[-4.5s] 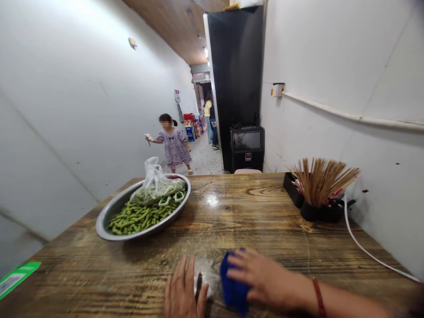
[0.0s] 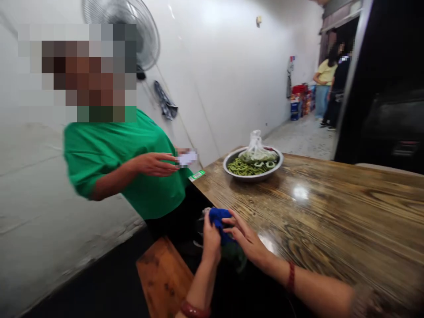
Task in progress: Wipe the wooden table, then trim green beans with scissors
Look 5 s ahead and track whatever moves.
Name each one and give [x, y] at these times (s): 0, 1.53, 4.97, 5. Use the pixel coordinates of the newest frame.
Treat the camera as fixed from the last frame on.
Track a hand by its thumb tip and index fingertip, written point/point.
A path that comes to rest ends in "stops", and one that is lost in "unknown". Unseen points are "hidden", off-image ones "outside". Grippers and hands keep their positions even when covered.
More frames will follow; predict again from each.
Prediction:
blue cleaning cloth: [221, 222] [218, 196] [335, 194] [320, 199]
left hand: [217, 216]/[214, 209] [220, 196]/[214, 189] [255, 214]/[256, 205] [255, 215]/[255, 205]
right hand: [231, 230]/[226, 213] [222, 260]/[215, 239] [328, 208]/[320, 199] [322, 213]/[311, 204]

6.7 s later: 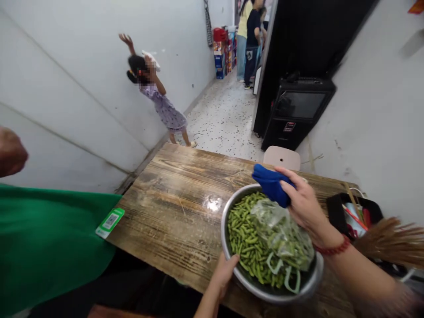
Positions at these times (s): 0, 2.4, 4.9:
blue cleaning cloth: hidden [198, 211] [225, 277]
metal bowl of green beans with plastic bag: [270, 245] [300, 251] [300, 251]
left hand: [239, 254]/[236, 245] [197, 211]/[190, 199] [214, 268]/[226, 243]

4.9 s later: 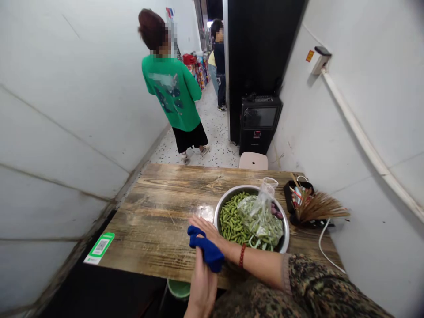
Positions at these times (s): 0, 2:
blue cleaning cloth: [207, 248] [198, 176]
right hand: [192, 243]/[189, 222] [192, 177]/[192, 172]

